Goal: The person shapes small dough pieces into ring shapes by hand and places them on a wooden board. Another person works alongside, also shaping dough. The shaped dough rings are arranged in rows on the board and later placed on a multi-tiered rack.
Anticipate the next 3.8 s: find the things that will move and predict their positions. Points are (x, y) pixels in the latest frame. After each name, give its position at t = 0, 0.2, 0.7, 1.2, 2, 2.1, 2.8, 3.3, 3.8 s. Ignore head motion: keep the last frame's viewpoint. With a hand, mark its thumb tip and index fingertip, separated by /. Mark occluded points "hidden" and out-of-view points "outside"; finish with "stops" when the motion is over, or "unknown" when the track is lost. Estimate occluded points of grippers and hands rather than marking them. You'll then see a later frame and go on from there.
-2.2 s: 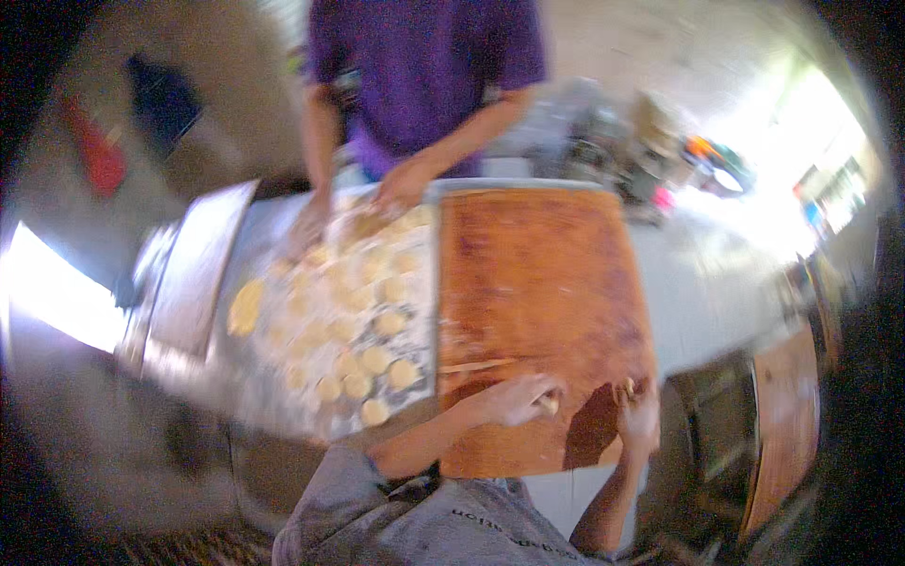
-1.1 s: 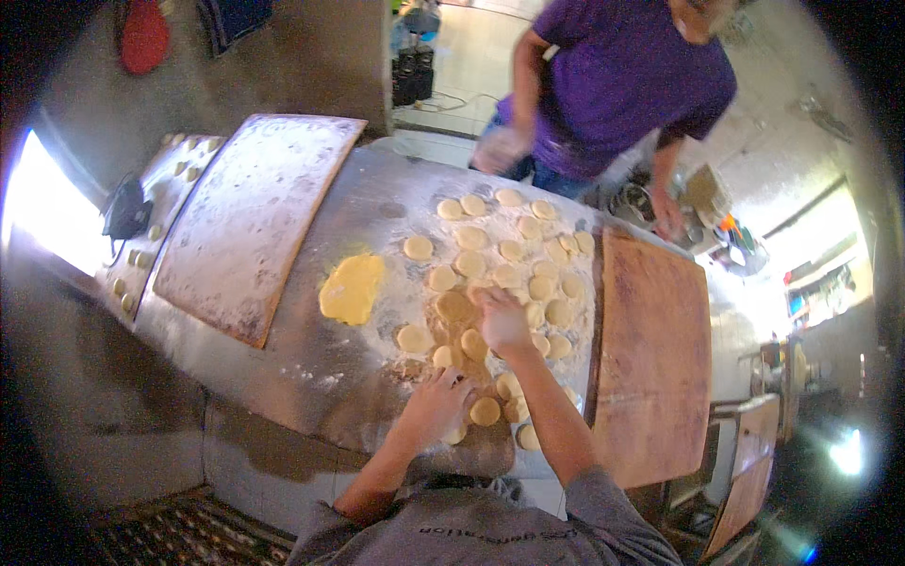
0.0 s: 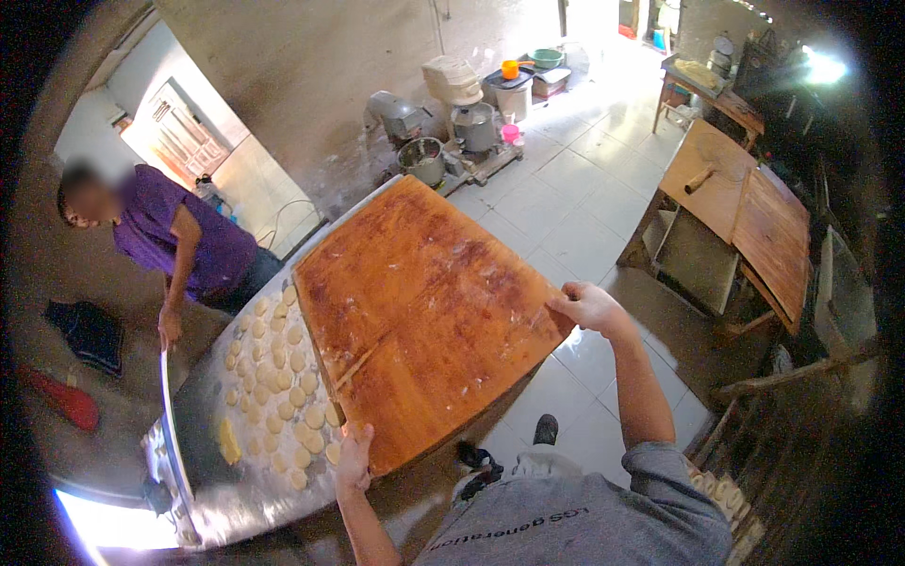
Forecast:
orange-brown wooden board: (421, 311) (434, 310) (434, 83) (725, 308) (762, 234) stops
pale dough piece: hidden hidden hidden hidden hidden hidden (314, 447) (315, 447) (293, 454)
left hand: (367, 426)/(365, 416) (349, 422)/(351, 407) (162, 243)/(186, 209) (666, 364)/(668, 330) (600, 418)/(597, 412) (583, 440)/(582, 427) (325, 482)/(324, 475) (316, 467)/(320, 468) (287, 466)/(283, 461)
right hand: (547, 303)/(559, 308) (559, 271)/(544, 274) (760, 122)/(708, 95) (737, 426)/(742, 406) (649, 358)/(646, 357) (619, 376)/(615, 376) (312, 445)/(307, 435) (311, 445)/(305, 434) (289, 454)/(274, 433)

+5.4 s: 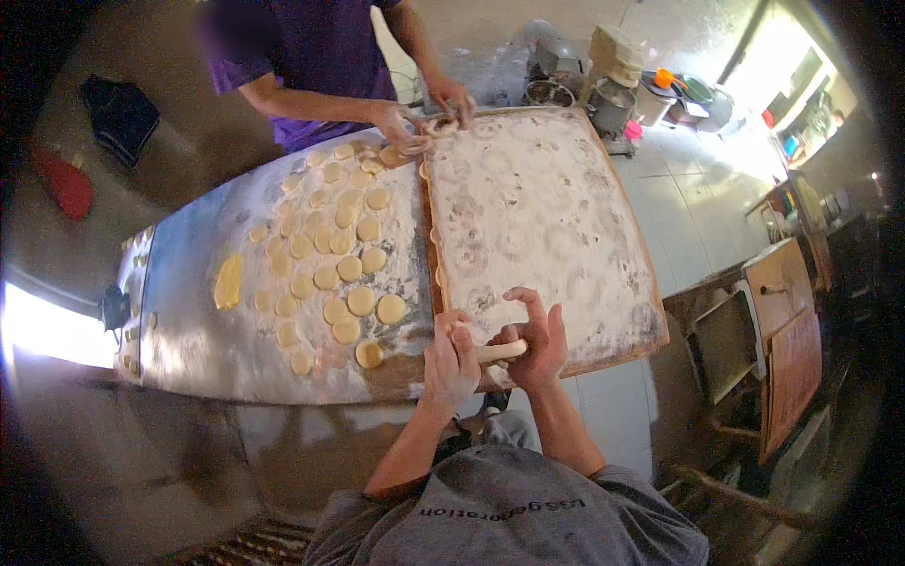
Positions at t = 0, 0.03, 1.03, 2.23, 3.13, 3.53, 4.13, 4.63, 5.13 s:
pale dough piece: (392, 308) (392, 308) (360, 308) (259, 316) (464, 308) (483, 309) stops
pale dough piece: hidden hidden hidden hidden hidden hidden hidden (288, 286) (268, 288)
left hand: (464, 320)/(463, 308) (471, 322)/(468, 312) (396, 363)/(372, 336) (260, 317)/(261, 296) (452, 280)/(453, 278) (476, 270)/(442, 244) (476, 316)/(463, 268) (301, 310)/(294, 306) (288, 298)/(276, 274)
right hand: (490, 330)/(481, 292) (501, 328)/(490, 290) (386, 322)/(383, 305) (288, 303)/(292, 279) (505, 262)/(469, 242) (492, 272)/(520, 244) (491, 299)/(500, 254) (304, 286)/(306, 269) (293, 282)/(288, 238)

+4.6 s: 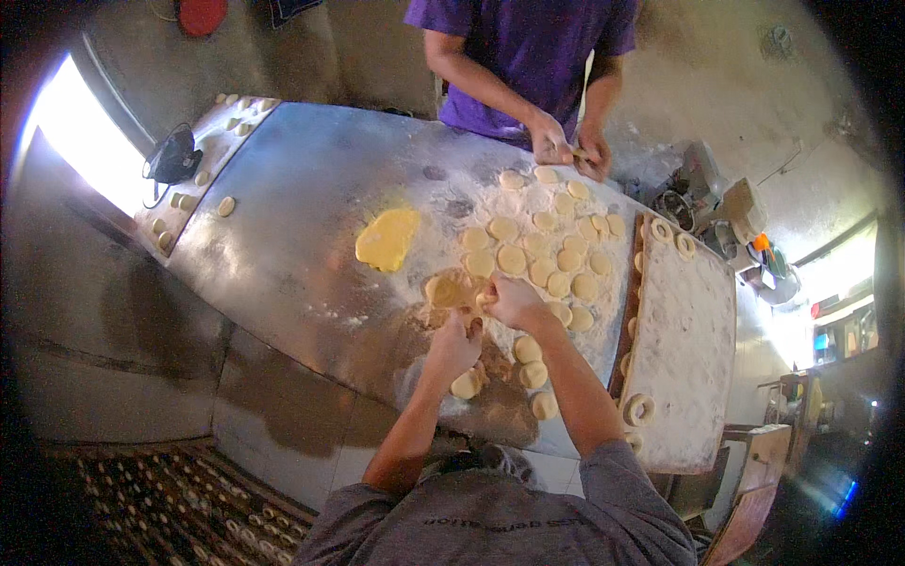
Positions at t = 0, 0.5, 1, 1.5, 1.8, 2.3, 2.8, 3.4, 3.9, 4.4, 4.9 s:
pale dough piece: (484, 300) (519, 317) (633, 370) (683, 375) (689, 386) (639, 361) (643, 364) stops
pale dough piece: hidden hidden hidden hidden hidden hidden (528, 306) (511, 308) (556, 345) (669, 418) (663, 420)
left hand: (481, 330)/(464, 317) (510, 327)/(517, 298) (612, 357)/(604, 330) (675, 361)/(669, 354) (675, 359)/(662, 348) (631, 363)/(624, 324) (529, 338)/(511, 319) (491, 310)/(487, 282) (534, 328)/(541, 324) (647, 380)/(645, 374) (669, 383)/(665, 363)
right hand: (488, 304)/(494, 287) (522, 313)/(544, 267) (659, 343)/(618, 311) (719, 366)/(687, 330) (716, 364)/(694, 330) (636, 358)/(662, 328) (533, 304)/(540, 289) (504, 309)/(522, 264) (568, 338)/(565, 301) (703, 399)/(683, 364) (681, 388)/(685, 376)

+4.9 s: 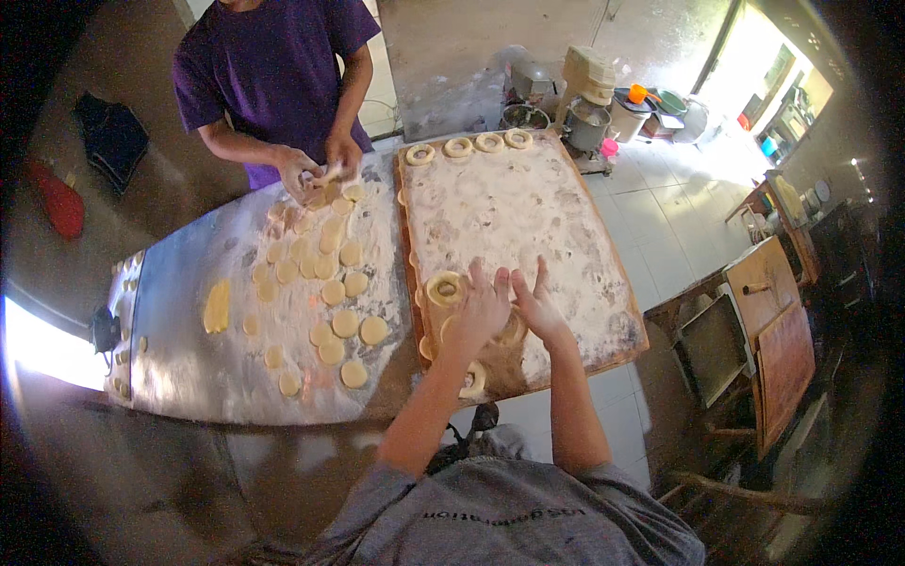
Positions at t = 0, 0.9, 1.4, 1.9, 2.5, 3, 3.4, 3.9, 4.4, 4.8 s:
pale dough piece: hidden (328, 327) (270, 327) (283, 343) (471, 358) (523, 364) stops
pale dough piece: hidden hidden hidden hidden hidden hidden hidden (298, 341) (262, 336) (292, 340)
left hand: (495, 286)/(479, 268) (328, 343)/(315, 333) (279, 339)/(270, 324) (271, 325)/(275, 314) (447, 326)/(457, 320) (517, 336)/(499, 303) (456, 355)/(438, 318) (313, 357)/(308, 356) (279, 341)/(262, 318) (291, 323)/(312, 318)
right hand: (509, 284)/(531, 267) (347, 321)/(351, 310) (285, 317)/(278, 289) (292, 312)/(293, 298) (492, 315)/(465, 300) (534, 343)/(563, 319) (468, 340)/(473, 313) (314, 339)/(310, 328) (281, 340)/(276, 313) (294, 314)/(298, 285)

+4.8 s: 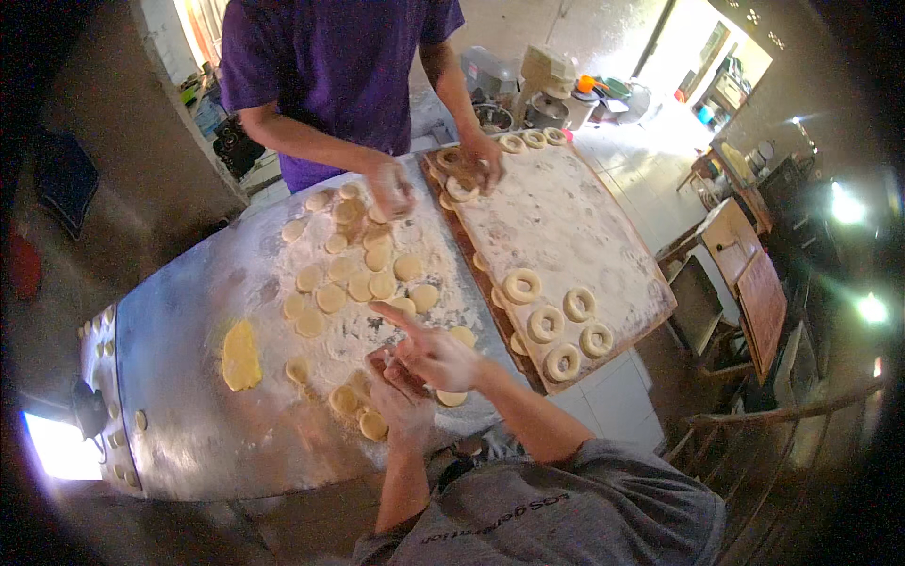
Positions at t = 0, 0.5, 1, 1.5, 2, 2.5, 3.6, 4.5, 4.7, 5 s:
pale dough piece: (412, 379) (577, 288) (566, 268) (552, 274) stops
pale dough piece: hidden hidden hidden hidden (420, 346) (372, 365) (612, 329) (613, 318) hidden hidden
left hand: (384, 361)/(393, 350) (529, 275)/(522, 269) (545, 230)/(513, 225) (543, 278)/(527, 241) (405, 374)/(387, 360) (368, 380)/(347, 361) (598, 302)/(591, 307) (612, 323)/(605, 284) (609, 329)/(598, 289) (429, 397)/(412, 384)
right hand: (409, 347)/(384, 315) (553, 268)/(534, 243) (557, 233)/(562, 217) (547, 270)/(560, 232) (427, 343)/(425, 328) (364, 364)/(355, 331) (639, 298)/(606, 286) (614, 324)/(634, 289) (620, 313)/(641, 281) (431, 368)/(426, 363)

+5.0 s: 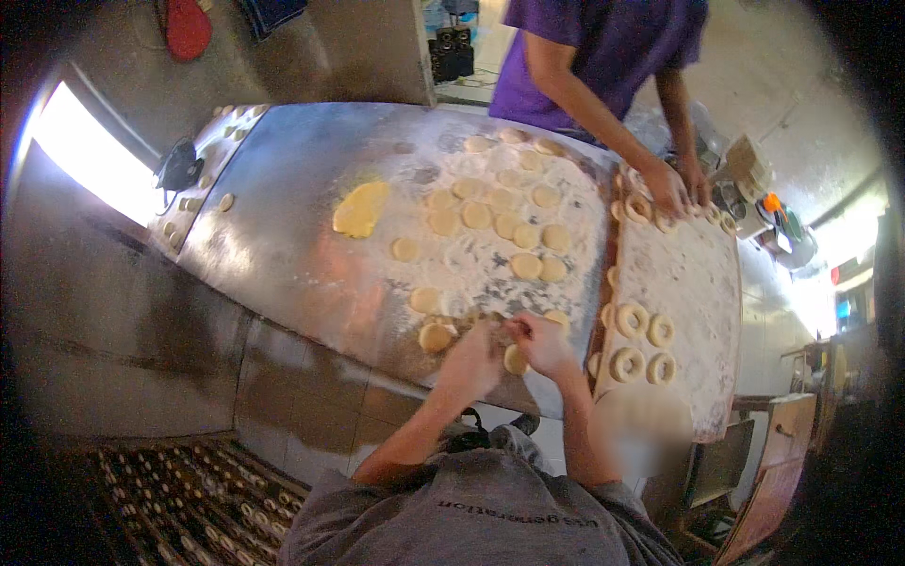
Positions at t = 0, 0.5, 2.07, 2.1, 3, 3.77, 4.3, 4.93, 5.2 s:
pale dough piece: (516, 357) (424, 297) (698, 406) (704, 406) (691, 378) stops
pale dough piece: hidden hidden hidden hidden hidden (432, 321) (418, 308) (496, 322) (569, 348)
left hand: (499, 349)/(493, 329) (423, 310)/(416, 309) (691, 371)/(688, 369) (695, 370)/(690, 369) (669, 372)/(685, 330) (426, 339)/(419, 334) (406, 313)/(400, 287) (481, 319)/(488, 294) (551, 312)/(555, 303)
right hand: (518, 328)/(516, 321) (431, 307)/(431, 278) (738, 396)/(713, 361) (743, 399)/(721, 362) (684, 369)/(714, 349) (433, 330)/(432, 308) (424, 321)/(425, 282) (516, 326)/(514, 279) (597, 328)/(587, 288)

